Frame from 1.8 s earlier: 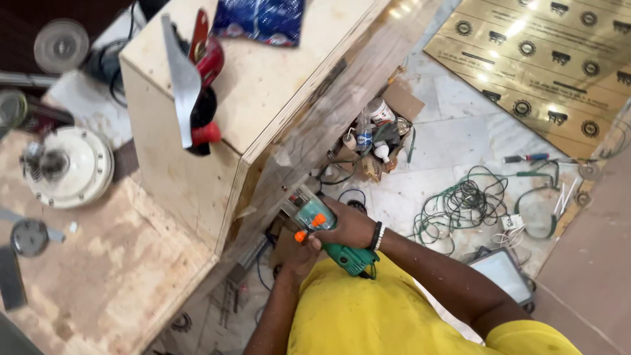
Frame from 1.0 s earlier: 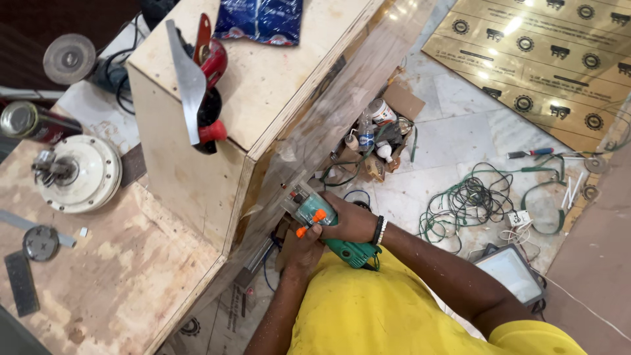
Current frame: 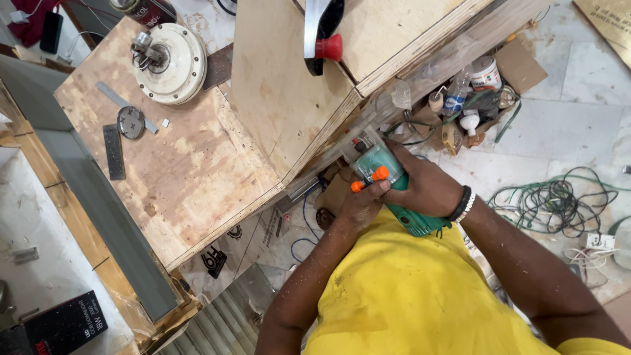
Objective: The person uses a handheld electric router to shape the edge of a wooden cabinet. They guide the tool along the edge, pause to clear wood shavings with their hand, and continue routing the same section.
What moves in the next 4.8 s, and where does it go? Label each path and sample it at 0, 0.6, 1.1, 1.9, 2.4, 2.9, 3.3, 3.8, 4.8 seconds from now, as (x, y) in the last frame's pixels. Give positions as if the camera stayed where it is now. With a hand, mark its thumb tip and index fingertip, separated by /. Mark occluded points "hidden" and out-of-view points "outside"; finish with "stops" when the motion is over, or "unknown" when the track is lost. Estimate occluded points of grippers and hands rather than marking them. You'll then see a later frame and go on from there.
green handheld router with orange knobs: (389, 183) (389, 182) (389, 182) (384, 186) (382, 189) (381, 190) (381, 191) (372, 189) (376, 195)
left hand: (384, 183)/(384, 164) (382, 185)/(383, 168) (377, 187)/(381, 169) (372, 192)/(377, 174) (370, 193)/(376, 176) (370, 195)/(374, 177) (369, 195)/(374, 178) (357, 196)/(368, 177) (362, 195)/(368, 177)
right hand: (381, 195)/(384, 138) (384, 193)/(388, 130) (384, 193)/(391, 134) (379, 194)/(391, 134) (376, 198)/(390, 140) (373, 200)/(387, 147) (375, 202)/(390, 153) (371, 200)/(381, 147) (370, 203)/(381, 155)

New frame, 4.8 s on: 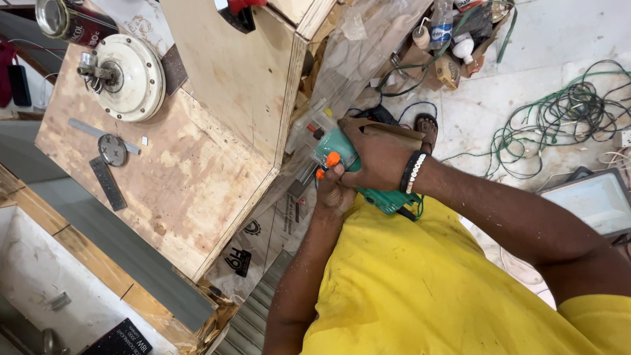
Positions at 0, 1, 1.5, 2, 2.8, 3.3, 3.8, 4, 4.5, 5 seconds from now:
green handheld router with orange knobs: (352, 164) (348, 167) (353, 163) (413, 145) (380, 139) (376, 135) (368, 150) (360, 153) (357, 160) (352, 164)
left hand: (340, 167)/(345, 144) (336, 172)/(345, 142) (346, 166)/(352, 146) (288, 133)/(296, 112) (361, 166)/(369, 118) (358, 143)/(358, 109) (359, 157)/(353, 134) (351, 159)/(347, 133) (349, 163)/(347, 142) (344, 168)/(343, 146)
right hand: (342, 177)/(344, 122) (339, 181)/(343, 124) (344, 176)/(350, 124) (399, 148)/(402, 110) (365, 162)/(355, 88) (360, 160)/(356, 80) (359, 169)/(351, 94) (349, 171)/(342, 99) (346, 177)/(342, 109) (341, 181)/(341, 117)

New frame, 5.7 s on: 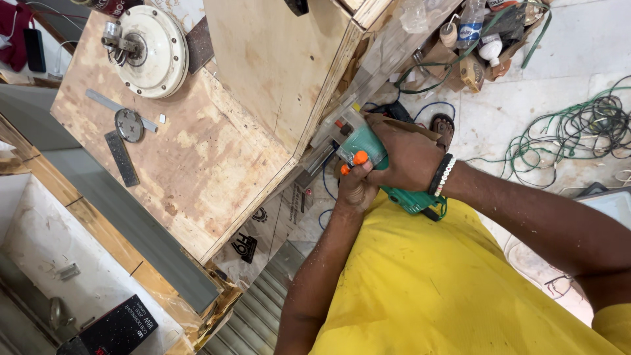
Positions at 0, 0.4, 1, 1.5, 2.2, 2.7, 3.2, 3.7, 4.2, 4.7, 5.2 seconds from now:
green handheld router with orange knobs: (378, 161) (378, 162) (378, 163) (377, 165) (376, 169) (375, 170) (374, 171) (376, 175) (442, 163) (492, 139) (487, 123)
left hand: (368, 165)/(368, 141) (368, 165)/(369, 139) (368, 166)/(367, 143) (368, 167)/(367, 145) (368, 172)/(370, 149) (366, 172)/(367, 156) (365, 174)/(366, 157) (368, 179)/(368, 162) (369, 153)/(364, 139) (328, 100)/(336, 84) (340, 88)/(350, 83)
right hand: (367, 174)/(373, 122) (368, 177)/(370, 117) (368, 178)/(375, 127) (368, 179)/(376, 134) (368, 183)/(375, 126) (366, 185)/(374, 132) (365, 186)/(372, 135) (368, 188)/(372, 134) (430, 164)/(431, 137) (484, 145)/(483, 118) (481, 133)/(477, 110)

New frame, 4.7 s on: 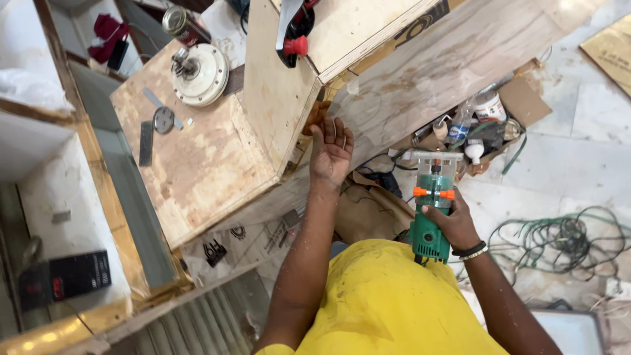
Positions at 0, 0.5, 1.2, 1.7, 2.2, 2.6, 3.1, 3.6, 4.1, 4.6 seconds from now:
green handheld router with orange knobs: (433, 207) (433, 194) (393, 196) (343, 188) (348, 179) (341, 162) (338, 164) (341, 168) (346, 161) (343, 166)
left hand: (313, 129)/(323, 121) (327, 127)/(337, 127) (298, 134)/(276, 115) (350, 209)/(351, 187) (353, 175)/(351, 162) (339, 154)/(339, 146) (333, 158)/(338, 145) (334, 162)/(338, 148) (338, 153)/(345, 139) (339, 160)/(342, 147)
right hand: (424, 208)/(431, 189) (425, 199)/(429, 183) (383, 205)/(392, 179) (337, 207)/(329, 161) (342, 190)/(339, 160) (325, 171)/(333, 140) (320, 173)/(335, 138) (324, 178)/(346, 141) (329, 170)/(351, 133) (319, 175)/(339, 134)

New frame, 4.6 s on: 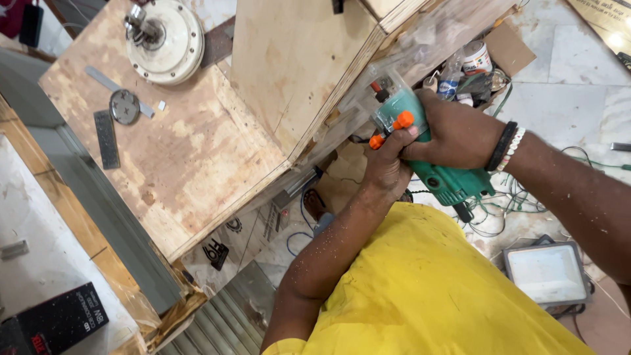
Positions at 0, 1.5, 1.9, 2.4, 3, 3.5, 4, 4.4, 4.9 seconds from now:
green handheld router with orange knobs: (421, 138) (396, 157) (393, 156) (388, 158) (384, 160) stops
left hand: (412, 132)/(408, 116) (391, 153)/(390, 138) (387, 152)/(387, 139) (382, 155)/(382, 142) (378, 158)/(377, 146) stops
right hand: (401, 153)/(412, 100) (382, 168)/(398, 122) (384, 168)/(401, 122) (378, 171)/(395, 128) (375, 173)/(390, 135) (372, 175)/(387, 135) (373, 176)/(388, 128) (373, 177)/(388, 135) (371, 179)/(390, 135)

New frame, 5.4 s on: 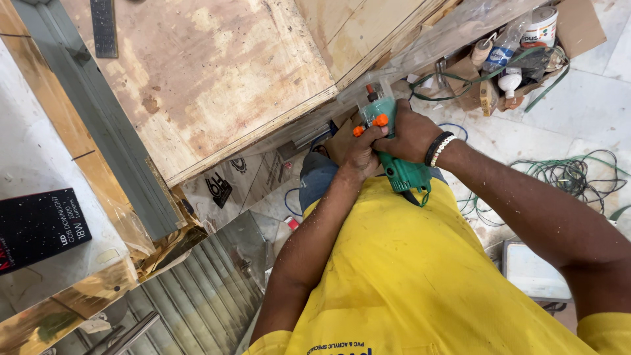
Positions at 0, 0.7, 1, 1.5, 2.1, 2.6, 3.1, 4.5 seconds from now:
right hand: (374, 146)/(404, 109) (374, 148)/(401, 108) (374, 148)/(399, 106) (375, 147)/(390, 105) (373, 148)/(388, 101) (374, 149)/(390, 108) (373, 148)/(393, 110) (368, 150)/(389, 116)

